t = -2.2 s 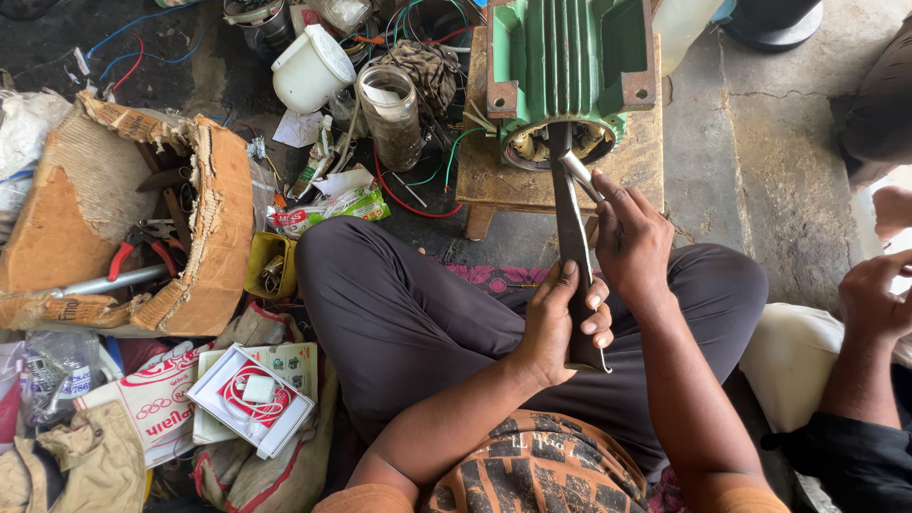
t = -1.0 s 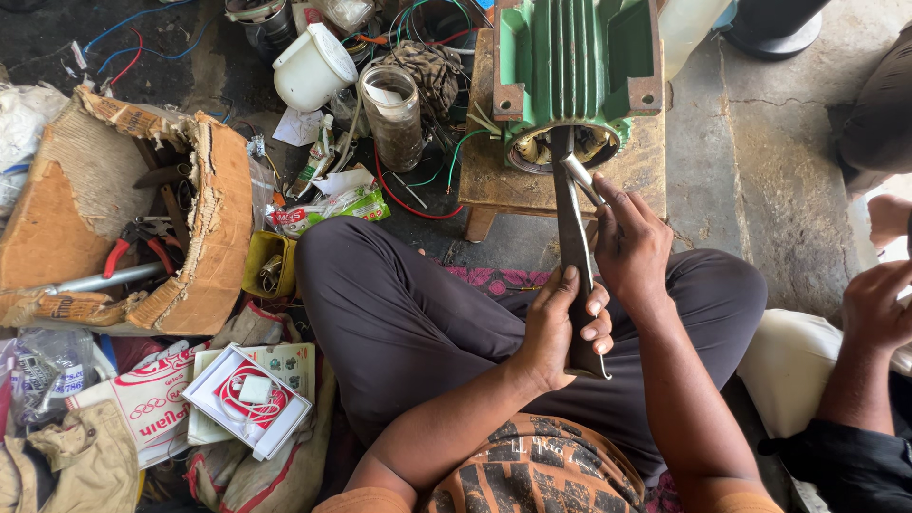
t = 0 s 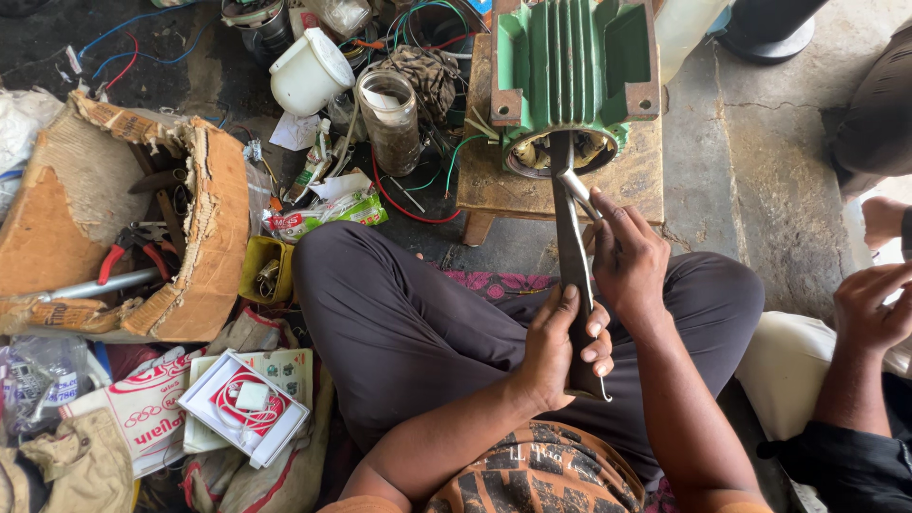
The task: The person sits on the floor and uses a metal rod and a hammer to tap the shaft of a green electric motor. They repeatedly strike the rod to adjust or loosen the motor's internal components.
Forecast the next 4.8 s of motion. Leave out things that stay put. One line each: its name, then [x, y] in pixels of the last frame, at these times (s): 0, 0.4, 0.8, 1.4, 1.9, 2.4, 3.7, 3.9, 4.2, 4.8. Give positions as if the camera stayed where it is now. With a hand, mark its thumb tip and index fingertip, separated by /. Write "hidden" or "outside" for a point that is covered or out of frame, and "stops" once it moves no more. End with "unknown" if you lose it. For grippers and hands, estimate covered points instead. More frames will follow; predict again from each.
short shiny steel rod: [587, 202] [585, 202] [583, 202] [584, 201] [614, 188] [627, 188] [652, 182] [650, 183] [647, 179] [627, 179]
right hand: [603, 223]/[596, 192] [602, 223]/[595, 191] [601, 221]/[593, 190] [601, 220]/[593, 190] [614, 209]/[610, 183] [641, 207]/[640, 186] [660, 194]/[668, 169] [658, 194]/[665, 170] [651, 190]/[644, 173] [637, 192]/[640, 175]

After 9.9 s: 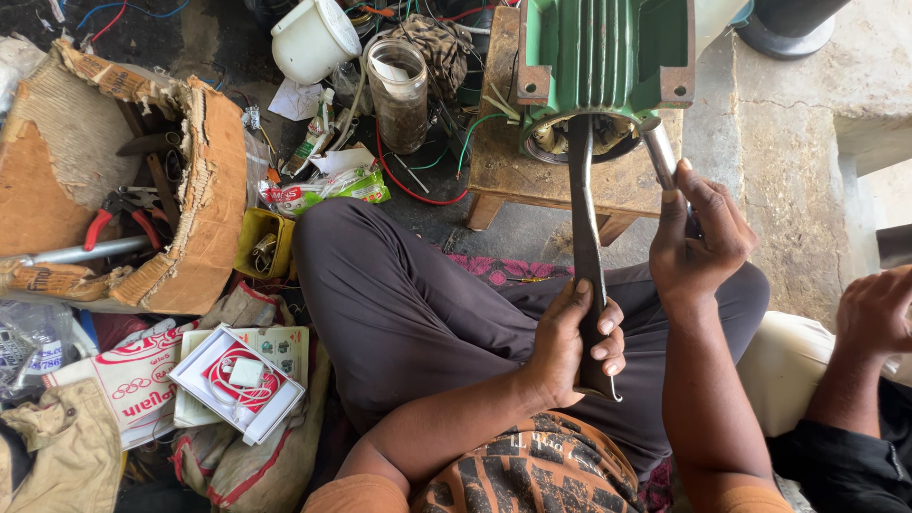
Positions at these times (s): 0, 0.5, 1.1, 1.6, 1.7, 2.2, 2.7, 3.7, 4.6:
long flat dark metal bar: [587, 255] [586, 256] [585, 256] [585, 256] [586, 256] [587, 252] [587, 254] [597, 264] [602, 359]
short shiny steel rod: [665, 168] [644, 174] [657, 169] [620, 177] [625, 176] [628, 169] [627, 171] [658, 173] [598, 302]
left hand: [580, 279]/[596, 300] [580, 279]/[595, 299] [578, 280]/[593, 301] [578, 279]/[594, 301] [579, 280]/[594, 302] [578, 280]/[594, 300] [583, 279]/[596, 298] [598, 295]/[608, 309] [619, 424]/[590, 411]
right hand: [676, 183]/[682, 168] [659, 192]/[660, 175] [670, 187]/[674, 172] [636, 195]/[632, 174] [643, 195]/[641, 172] [645, 193]/[643, 173] [641, 194]/[639, 177] [669, 188]/[672, 175] [586, 342]/[584, 298]

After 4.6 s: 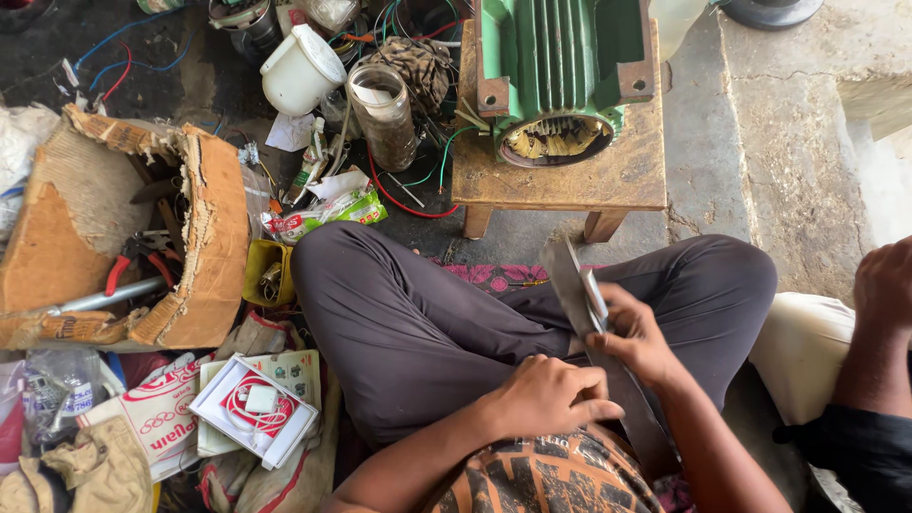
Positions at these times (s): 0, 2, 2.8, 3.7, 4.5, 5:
long flat dark metal bar: [604, 356] [600, 365] [594, 362] [589, 261] [580, 242] [580, 269]
short shiny steel rod: [596, 299] [580, 306] [580, 310] [601, 170] [650, 150] [607, 165]
green electric motor housing: [557, 71] [580, 70] hidden [582, 54] stops
left hand: [619, 421]/[592, 409] [666, 21]/outside unknown
right hand: [587, 340]/[582, 296] [579, 347]/[566, 310] [574, 347]/[573, 292] [583, 215]/[593, 178] [661, 173]/[655, 138] [628, 180]/[603, 152]

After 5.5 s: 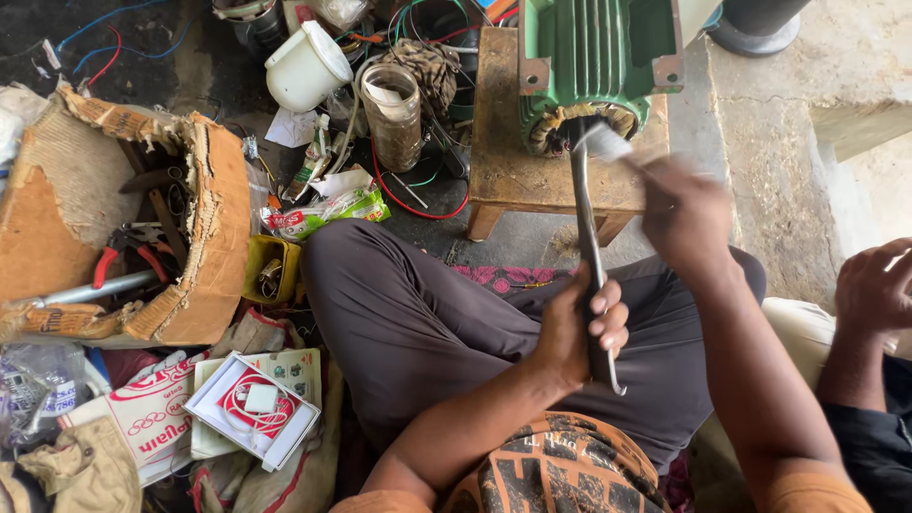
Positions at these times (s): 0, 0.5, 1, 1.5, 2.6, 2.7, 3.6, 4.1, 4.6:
long flat dark metal bar: [590, 254] [589, 234] [589, 259] [588, 241] [582, 279] [579, 284] [587, 248] [591, 241] [582, 237]
short shiny steel rod: [621, 152] [647, 143] [661, 171] [614, 173] [659, 243] [658, 259] [633, 274] [674, 177] [674, 153]
left hand: [578, 261]/[595, 289] [578, 233]/[594, 261] [579, 275]/[596, 304] [580, 246]/[593, 285] [573, 301]/[591, 326] [574, 308]/[587, 331] [580, 268]/[596, 290] [580, 253]/[596, 273] [573, 239]/[589, 261]
right hand: [659, 169]/[643, 157] [672, 169]/[665, 157] [676, 185]/[675, 167] [639, 193]/[634, 172] [665, 253]/[672, 235] [663, 271]/[675, 254] [644, 285]/[658, 271] [669, 205]/[677, 176] [670, 179]/[685, 149]

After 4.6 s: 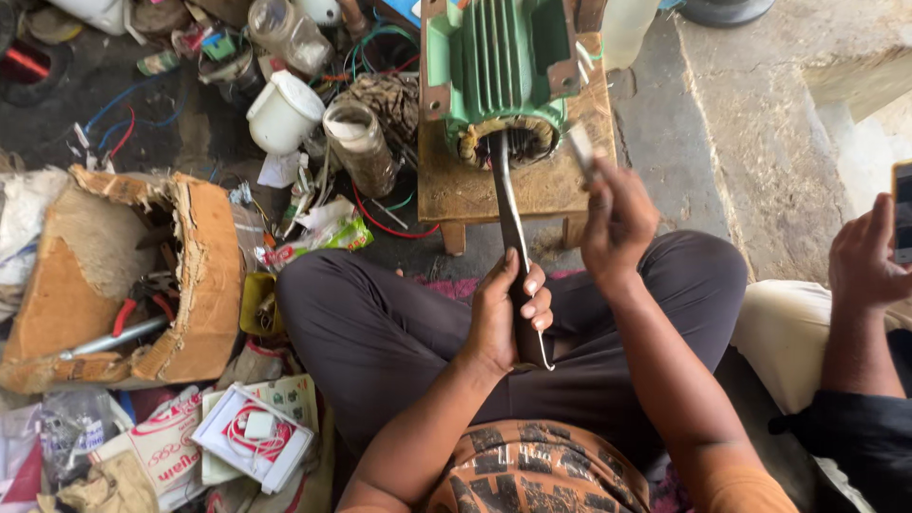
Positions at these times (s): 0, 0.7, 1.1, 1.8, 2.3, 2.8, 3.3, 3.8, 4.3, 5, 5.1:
long flat dark metal bar: [514, 248] [514, 263] [534, 277] [536, 282] [529, 279] [527, 286] [560, 335] [571, 375] [465, 310] stops
short shiny steel rod: [587, 157] [554, 183] [590, 260] [586, 277] [583, 223] [541, 197] [557, 285] [511, 323] [512, 332] stops
left hand: [506, 251]/[524, 271] [511, 275]/[528, 293] [539, 308]/[551, 327] [548, 312]/[554, 324] [525, 296]/[546, 325] [528, 311]/[550, 335] [586, 383]/[593, 383] [503, 392]/[505, 371] [342, 156]/[338, 159] [360, 174]/[353, 177] [359, 174]/[353, 176]
right hand: [592, 182]/[592, 153] [575, 208]/[567, 181] [602, 268]/[604, 247] [591, 289]/[592, 263] [603, 235]/[605, 208] [567, 214]/[561, 180] [551, 320]/[565, 269] [531, 346]/[518, 303] [418, 354]/[405, 328] [327, 356]/[319, 342] [326, 324]/[318, 308]

